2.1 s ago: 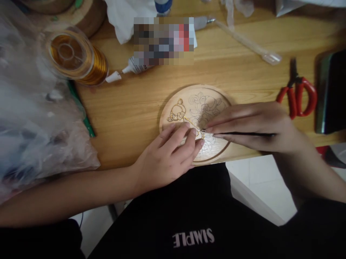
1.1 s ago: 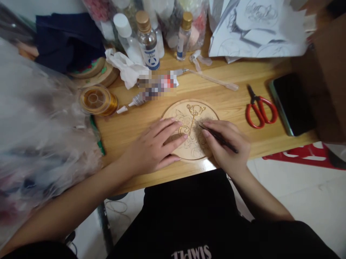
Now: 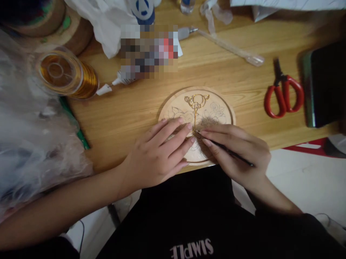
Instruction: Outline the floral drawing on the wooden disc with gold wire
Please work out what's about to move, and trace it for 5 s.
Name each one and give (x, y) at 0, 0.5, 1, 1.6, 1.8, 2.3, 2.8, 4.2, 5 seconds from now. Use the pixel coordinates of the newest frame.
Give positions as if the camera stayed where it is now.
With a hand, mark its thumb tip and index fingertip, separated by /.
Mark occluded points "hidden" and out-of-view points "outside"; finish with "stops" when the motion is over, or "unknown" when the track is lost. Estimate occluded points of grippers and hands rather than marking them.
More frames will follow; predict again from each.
black tweezers: (225, 148) (228, 143) (230, 142) (229, 141) (230, 142) (231, 141) (234, 137) (231, 131) (231, 129)
right hand: (206, 144)/(199, 136) (207, 141)/(199, 132) (208, 142)/(201, 134) (208, 143)/(200, 135) (207, 142)/(200, 134) (208, 142)/(200, 134) (209, 138)/(203, 130) (211, 137)/(199, 130) (213, 133)/(200, 135)

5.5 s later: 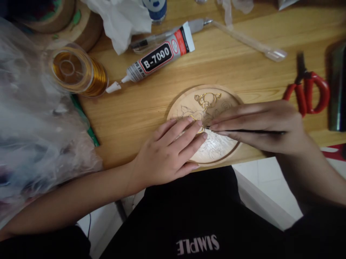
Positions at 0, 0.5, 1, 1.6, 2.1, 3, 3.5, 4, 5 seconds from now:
black tweezers: (245, 131) (246, 138) (245, 138) (249, 142) (247, 141) (272, 137) hidden hidden (239, 164)
left hand: (200, 163)/(204, 136) (199, 162)/(204, 137) (200, 164)/(204, 136) (200, 164)/(204, 136) (200, 164)/(205, 137) (199, 164)/(207, 128) (186, 151)/(198, 127) (187, 156)/(201, 148) (198, 168)/(202, 139)
right hand: (224, 136)/(212, 131) (223, 138)/(212, 134) (222, 140)/(215, 136) (225, 142)/(216, 137) (223, 142)/(213, 138) (234, 132)/(236, 122) unknown

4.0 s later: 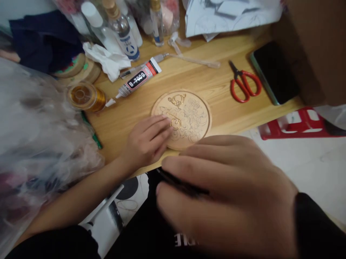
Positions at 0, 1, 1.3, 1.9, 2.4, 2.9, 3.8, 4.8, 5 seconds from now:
black tweezers: hidden (204, 136) (205, 136) (225, 135) (223, 117) (220, 121) (215, 93) hidden hidden
B-7000 glue tube: (139, 78) (139, 78) (139, 78) (139, 78) (139, 78) (139, 78) (136, 80) (139, 82) (137, 86)
curled piece of gold wire: (176, 123) (176, 123) (176, 123) (175, 117) (176, 112) (175, 115) hidden hidden hidden
left hand: (168, 138)/(177, 131) (181, 150)/(179, 127) (184, 151)/(182, 126) (180, 148)/(179, 125) (167, 137)/(176, 120) (174, 139)/(178, 123) (130, 85)/(139, 72) (153, 122)/(154, 124) (157, 126)/(153, 131)

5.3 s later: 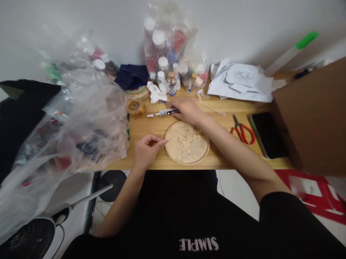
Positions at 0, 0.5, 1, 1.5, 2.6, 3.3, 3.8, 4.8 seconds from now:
black tweezers: hidden (211, 131) (211, 131) hidden (217, 129) (198, 131) (197, 134) (197, 130)
B-7000 glue tube: (172, 112) (223, 147) (211, 174) (200, 123) (183, 111) stops
right hand: (173, 112)/(169, 109) (222, 153)/(221, 143) (208, 176)/(203, 166) (196, 128)/(193, 120) (215, 131)/(216, 129) (199, 133)/(197, 132) (196, 138)/(193, 134) (193, 133)/(193, 132)

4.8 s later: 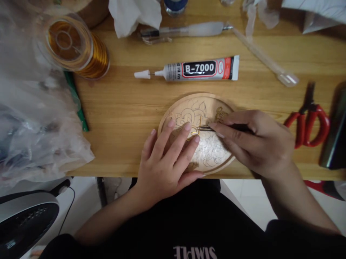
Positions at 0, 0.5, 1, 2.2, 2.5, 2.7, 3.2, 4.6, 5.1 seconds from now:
black tweezers: (230, 127) (231, 128) (233, 152) (211, 144) (210, 142) (210, 141) (234, 145) (217, 155) (216, 156)
left hand: (208, 175)/(198, 137) (207, 173)/(198, 137) (180, 165)/(186, 132) (177, 168)/(190, 139) (177, 167)/(189, 137) (177, 167)/(187, 136) (176, 168)/(187, 141) stops
right hand: (216, 127)/(215, 125) (215, 129)/(215, 126) (217, 146)/(213, 141) (202, 139)/(200, 137) (202, 141)/(199, 135) (202, 140)/(199, 136) (223, 144)/(219, 135) (200, 149)/(197, 131) (203, 150)/(200, 135)

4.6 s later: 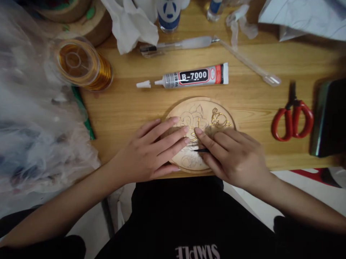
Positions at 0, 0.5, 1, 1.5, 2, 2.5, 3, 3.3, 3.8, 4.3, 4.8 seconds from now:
black tweezers: (216, 151) (216, 153) (216, 152) (215, 152) (218, 153) (243, 145) (229, 134) (225, 131) stops
left hand: (180, 167)/(186, 141) (180, 167)/(186, 141) (179, 166)/(187, 142) (180, 166)/(187, 141) (180, 166)/(187, 141) (179, 170)/(184, 147) (197, 178)/(198, 143) (196, 173)/(197, 140) (196, 169)/(197, 137) (195, 166)/(196, 137) (194, 167)/(195, 137)
right hand: (200, 148)/(197, 131) (204, 149)/(200, 135) (205, 149)/(200, 134) (205, 148)/(199, 135) (206, 149)/(202, 138) (230, 146)/(223, 136) (218, 137)/(213, 130) (215, 135)/(213, 130) (213, 134)/(214, 134) (214, 134)/(211, 132) (214, 132)/(212, 131)

